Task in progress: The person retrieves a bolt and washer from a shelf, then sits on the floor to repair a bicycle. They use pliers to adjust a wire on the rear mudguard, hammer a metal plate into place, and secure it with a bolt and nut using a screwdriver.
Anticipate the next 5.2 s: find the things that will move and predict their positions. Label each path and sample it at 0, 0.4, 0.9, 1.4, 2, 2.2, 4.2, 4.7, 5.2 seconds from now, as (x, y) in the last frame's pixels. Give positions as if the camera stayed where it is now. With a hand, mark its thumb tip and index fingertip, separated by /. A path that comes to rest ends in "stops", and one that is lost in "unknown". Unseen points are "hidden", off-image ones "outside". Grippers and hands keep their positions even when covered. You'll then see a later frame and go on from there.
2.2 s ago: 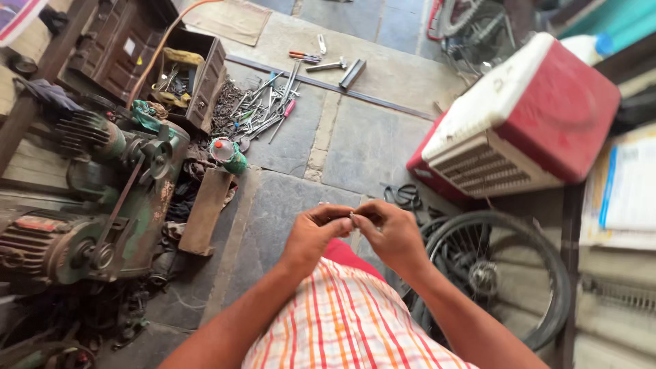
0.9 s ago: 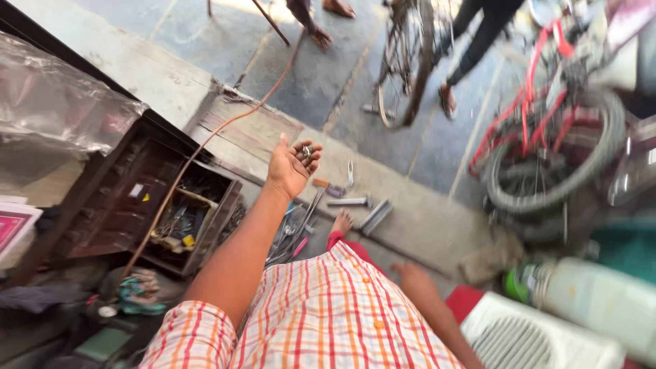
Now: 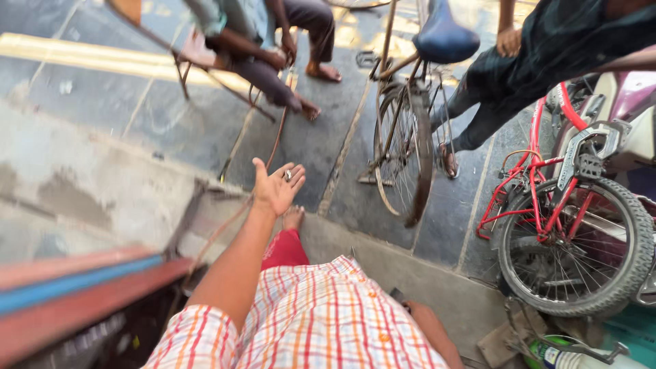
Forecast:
small bolt with washer: (288, 175) (290, 112) hidden hidden hidden hidden hidden hidden (425, 80)
brown bicycle with blue saddle: (405, 113) (405, 113) (405, 113) (405, 113) (415, 13) (417, 13) (386, 107) (386, 107) (433, 84)
left hand: (255, 159)/(295, 163) (282, 86)/(300, 106) (343, 143)/(347, 148) outside outside outside (389, 47)/(394, 55) (414, 81)/(414, 90) (431, 82)/(437, 82)
right hand: (399, 313)/(401, 302) (375, 266)/(379, 260) (389, 254)/(396, 249) (421, 161)/(426, 163) (405, 113)/(413, 114) (408, 116)/(419, 115) (419, 74)/(425, 77) (404, 179)/(405, 181) (389, 170)/(414, 167)

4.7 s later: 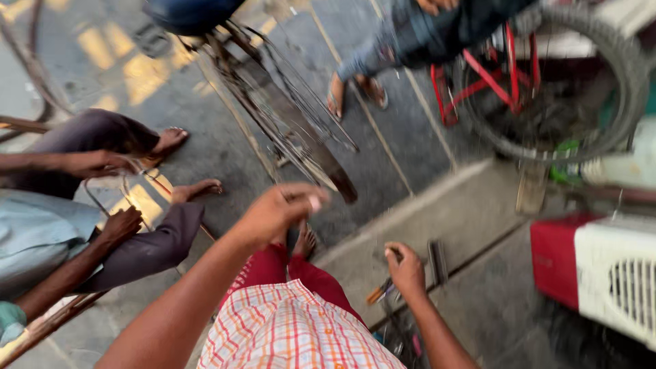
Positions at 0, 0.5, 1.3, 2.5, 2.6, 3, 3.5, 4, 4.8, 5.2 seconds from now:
small bolt with washer: hidden (281, 137) hidden (338, 209) (337, 209) (343, 215) (343, 206) (345, 206) (342, 208) (341, 211)
brown bicycle with blue saddle: (261, 92) (303, 129) (312, 149) (322, 163) stops
left hand: (306, 196)/(314, 194) (309, 131)/(315, 127) (292, 171)/(292, 163) (340, 222)/(342, 211) (340, 220)/(342, 211) (346, 221)/(349, 217) (347, 220)/(347, 218) (348, 219)/(350, 213) (346, 216)/(345, 213) (346, 217)/(345, 217)
right hand: (386, 250)/(387, 245) (349, 213)/(366, 187) (360, 183)/(370, 172) (344, 229)/(345, 224) (343, 226)/(345, 221) (349, 226)/(351, 221) (350, 219)/(350, 214) (353, 215)/(352, 213) (350, 216)/(350, 212) (349, 219)/(351, 217)

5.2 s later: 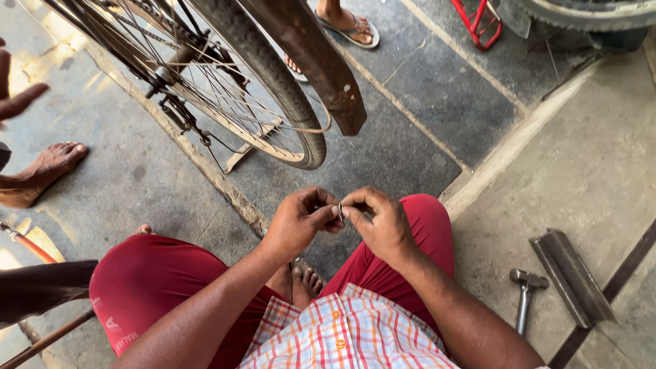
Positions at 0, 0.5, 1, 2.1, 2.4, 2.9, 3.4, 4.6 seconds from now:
small bolt with washer: (339, 212) (346, 206) (348, 211) (492, 277) stops
silver pliers: hidden hidden hidden (461, 298) (536, 291) (368, 215) (345, 183) (321, 151)
left hand: (335, 206)/(335, 208) (342, 214)/(339, 212) (343, 215)/(341, 211) (299, 147)/(295, 121) (304, 144)/(297, 127) (312, 161)/(306, 138) (311, 164)/(305, 135) (300, 159)/(301, 133)
right hand: (346, 210)/(348, 204) (349, 210)/(350, 209) (351, 212)/(350, 214) (470, 313)/(474, 299) (546, 288)/(554, 283) (348, 217)/(345, 204) (335, 201)/(330, 194) (308, 175)/(318, 161)

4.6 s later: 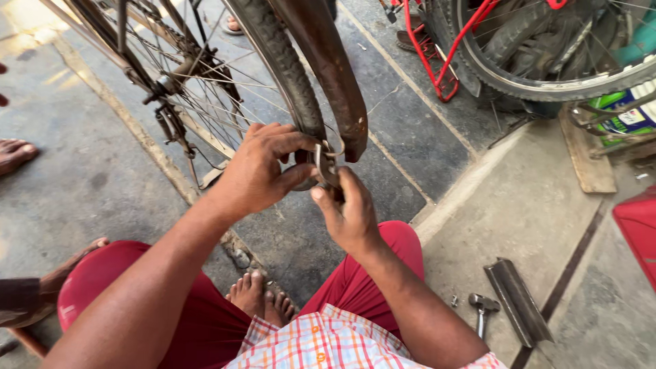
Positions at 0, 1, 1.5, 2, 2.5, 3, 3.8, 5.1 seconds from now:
silver pliers: (326, 169) (344, 172) (336, 165) (336, 165) (336, 168) (336, 178) (338, 170) (336, 164)
left hand: (314, 174)/(317, 151) (320, 168)/(323, 151) (319, 160)/(321, 151) (319, 161)/(321, 149) (331, 198)/(310, 172) (339, 205)/(359, 180) (356, 196)/(356, 187) (335, 175)/(340, 158)
right hand: (315, 191)/(322, 179) (331, 179)/(342, 158) (328, 184)/(342, 156) (329, 184)/(328, 180) (333, 187)/(334, 184) (329, 197)/(332, 184) (328, 196)/(328, 182) (326, 187)/(334, 185)

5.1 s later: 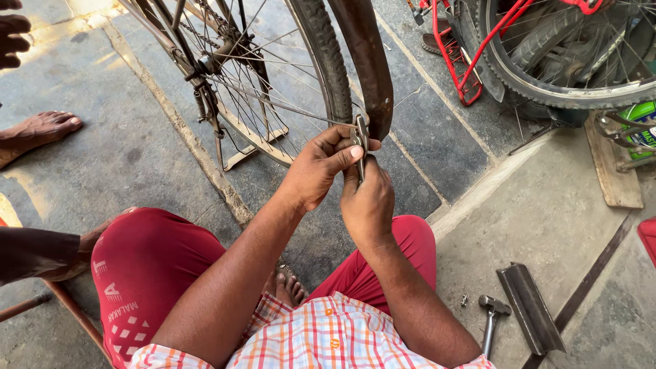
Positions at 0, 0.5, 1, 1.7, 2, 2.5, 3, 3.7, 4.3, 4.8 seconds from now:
silver pliers: (361, 141) (362, 142) (361, 142) (361, 142) (361, 142) (365, 141) (407, 224) outside stops
dark steel rail piece: (530, 307) (530, 307) (530, 307) (530, 307) (530, 307) (530, 307) (530, 307) (528, 299) (443, 242) (362, 215)
left hand: (360, 151)/(365, 137) (349, 152)/(367, 144) (362, 163)/(380, 147) (363, 166)/(379, 154) (368, 165)/(377, 152) (371, 162)/(381, 152) (350, 172)/(350, 165) (345, 202)/(344, 203) (439, 229)/(431, 215) (351, 199)/(350, 187)
right hand: (349, 164)/(356, 164) (356, 161)/(360, 161) (352, 166)/(361, 155) (348, 166)/(350, 171) (348, 172)/(350, 174) (349, 169)/(354, 169) (417, 241)/(422, 244) (538, 300)/(551, 306) (454, 249)/(437, 246) (386, 214)/(389, 204)

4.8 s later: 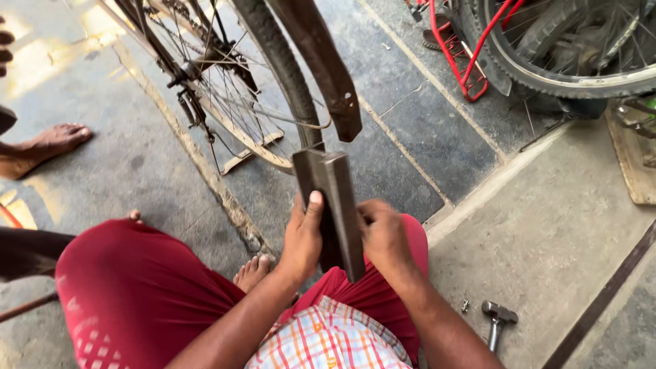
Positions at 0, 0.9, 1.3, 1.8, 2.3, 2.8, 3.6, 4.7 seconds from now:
dark steel rail piece: (330, 210) (321, 175) (318, 160) (320, 155) (317, 155) (336, 147) (332, 174) (322, 152)
steel hammer: (497, 322) hidden hidden hidden hidden (494, 315) (382, 99) (357, 89)
left hand: (313, 193)/(319, 182) (337, 161)/(311, 161) (335, 147)/(310, 150) (322, 148)/(304, 137) (320, 150)/(279, 137) (334, 140)/(305, 123) (339, 156)/(317, 162) (334, 126)/(301, 135)
right hand: (357, 209)/(361, 199) (367, 141)/(361, 113) (344, 112)/(324, 87) (332, 124)/(318, 94) (463, 256)/(483, 252) (479, 321)/(497, 328) (353, 115)/(355, 103) (333, 101)/(329, 88)

